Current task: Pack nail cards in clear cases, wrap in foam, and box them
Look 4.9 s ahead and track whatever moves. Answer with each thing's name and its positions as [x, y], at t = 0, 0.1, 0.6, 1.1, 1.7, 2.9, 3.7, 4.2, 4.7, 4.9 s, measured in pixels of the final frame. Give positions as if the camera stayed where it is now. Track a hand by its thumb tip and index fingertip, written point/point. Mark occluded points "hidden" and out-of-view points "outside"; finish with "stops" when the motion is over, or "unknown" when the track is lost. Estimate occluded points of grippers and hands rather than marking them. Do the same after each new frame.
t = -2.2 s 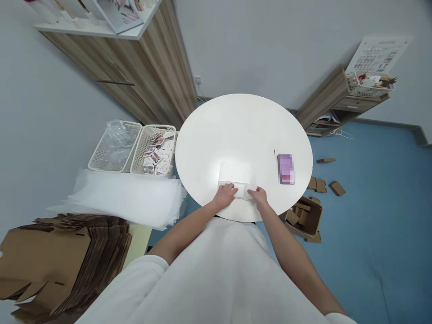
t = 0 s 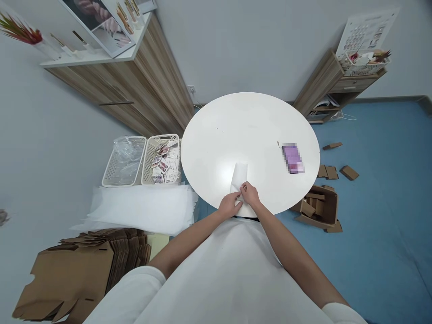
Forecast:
white foam-wrapped nail case: [239, 181] [239, 181] [239, 181] [238, 184] [240, 180] [214, 173] [189, 158] stops
left hand: [239, 201]/[241, 195] [233, 195]/[236, 190] [237, 196]/[241, 188] [236, 198]/[238, 188] [235, 183]/[234, 183] [213, 182]/[208, 176] [196, 169]/[185, 163] [190, 185]/[185, 178] [124, 275]/[117, 270] [106, 299]/[97, 299]
right hand: [242, 188]/[242, 189] [242, 188]/[242, 189] [243, 200]/[241, 186] [244, 197]/[242, 194] [244, 181]/[246, 182] [221, 180]/[219, 174] [196, 166]/[196, 160] [201, 176]/[202, 168] [163, 220]/[161, 216] [137, 238]/[130, 234]

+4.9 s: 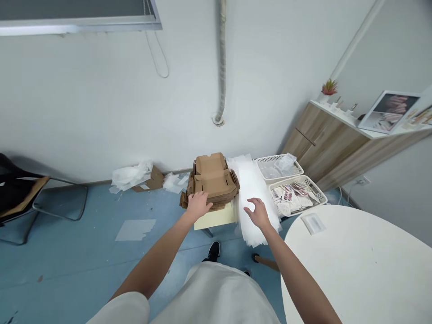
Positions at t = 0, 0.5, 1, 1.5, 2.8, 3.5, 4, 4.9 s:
brown cardboard mailer box: [213, 178] [211, 178] [211, 176] [211, 176] [241, 186] [365, 321] outside [361, 323]
left hand: [212, 203]/[210, 196] [207, 199]/[204, 192] [213, 199]/[209, 194] [209, 191]/[208, 196] [215, 201]/[207, 183] [307, 279]/[319, 275] [317, 286]/[328, 281] [308, 309]/[344, 304]
right hand: [247, 208]/[247, 201] [229, 186]/[229, 176] [228, 176]/[229, 177] [225, 183]/[227, 186] [269, 200]/[271, 192] outside outside outside

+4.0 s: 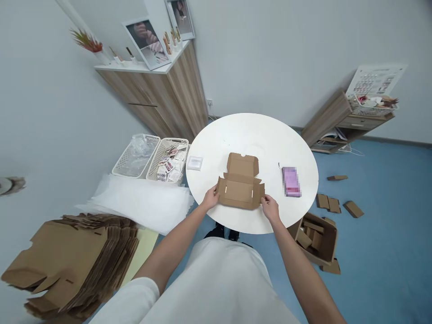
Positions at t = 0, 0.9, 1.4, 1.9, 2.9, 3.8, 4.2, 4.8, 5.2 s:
left hand: [218, 195]/[221, 185] [227, 209]/[231, 185] [232, 204]/[234, 177] [230, 195]/[218, 176] [222, 191]/[221, 192] [227, 207]/[225, 181] [232, 207]/[229, 180] [236, 204]/[232, 183] [236, 202]/[229, 187]
right hand: [263, 200]/[260, 199] [258, 173]/[256, 170] [258, 177]/[254, 174] [244, 202]/[246, 179] [241, 207]/[241, 184] [243, 204]/[248, 184] [256, 197]/[256, 191] [258, 198]/[257, 195] [257, 197]/[261, 193]

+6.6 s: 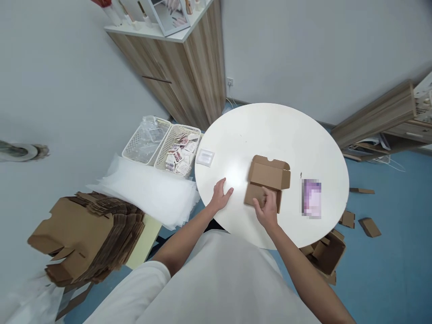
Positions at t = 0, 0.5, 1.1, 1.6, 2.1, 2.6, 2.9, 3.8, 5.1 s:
white foam-wrapped nail case: [205, 157] [204, 158] [206, 168] [218, 169] [260, 193] [262, 197] [263, 198] stops
brown cardboard mailer box: [267, 184] [265, 184] [265, 184] [265, 184] [265, 184] [265, 184] [265, 184] [265, 184] [261, 196]
left hand: [230, 189]/[224, 179] [205, 165]/[199, 159] [202, 171]/[202, 171] [212, 175]/[209, 169] [251, 195]/[253, 191] [252, 204]/[254, 196] [251, 203]/[254, 198] [240, 183]/[241, 183] [236, 178]/[248, 182]
right hand: [254, 200]/[260, 189] [211, 167]/[215, 163] [212, 170]/[214, 169] [225, 178]/[226, 175] [269, 204]/[267, 197] [268, 208]/[266, 199] [268, 208]/[266, 200] [286, 194]/[283, 190] [303, 190]/[279, 187]

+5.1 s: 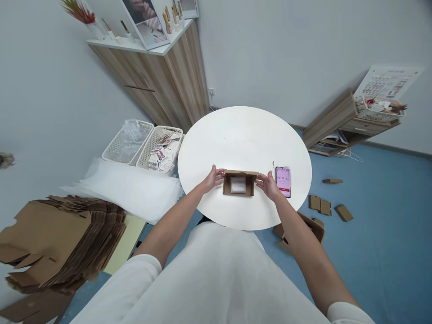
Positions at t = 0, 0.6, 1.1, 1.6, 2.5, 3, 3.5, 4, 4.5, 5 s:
brown cardboard mailer box: [239, 182] [238, 187] [234, 187] [225, 186] [225, 185] [225, 184] [223, 188] [229, 189] [233, 196] [233, 196]
left hand: [215, 166]/[227, 171] [226, 189]/[222, 186] [215, 194]/[218, 188] [210, 195]/[213, 183] [213, 184]/[210, 183] [213, 176]/[214, 178] [210, 188]/[214, 180] [216, 193]/[217, 182] [220, 198]/[221, 188] [220, 198]/[222, 188]
right hand: [272, 172]/[254, 173] [250, 192]/[254, 190] [244, 200]/[248, 192] [235, 201]/[241, 189] [241, 183]/[239, 191] [241, 185]/[239, 184] [238, 192]/[238, 187] [241, 197]/[243, 193] [243, 202]/[250, 195] [243, 206]/[251, 198]

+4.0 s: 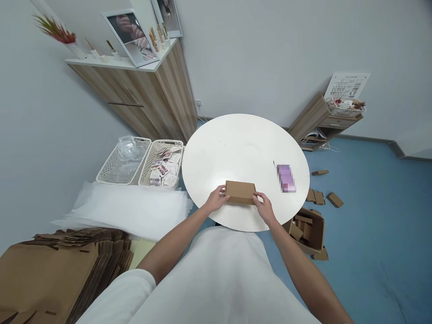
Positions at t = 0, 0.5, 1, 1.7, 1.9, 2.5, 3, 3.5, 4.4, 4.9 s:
brown cardboard mailer box: [240, 193] [243, 198] [243, 199] [320, 216] [348, 231] [364, 238] hidden hidden hidden hidden
left hand: [228, 198]/[227, 187] [233, 203]/[231, 193] [232, 203]/[231, 193] [306, 215]/[305, 201] [333, 227]/[331, 213] [347, 236]/[345, 227] [294, 204]/[288, 195] [203, 220]/[200, 212] [162, 187]/[158, 183] [162, 177]/[157, 176]
right hand: [255, 197]/[254, 194] [255, 203]/[259, 195] [255, 207]/[260, 198] [330, 233]/[334, 228] [358, 249]/[365, 247] [359, 260]/[364, 254] [312, 208]/[305, 203] [227, 204]/[225, 201] [175, 182]/[172, 179] [169, 173]/[164, 165]

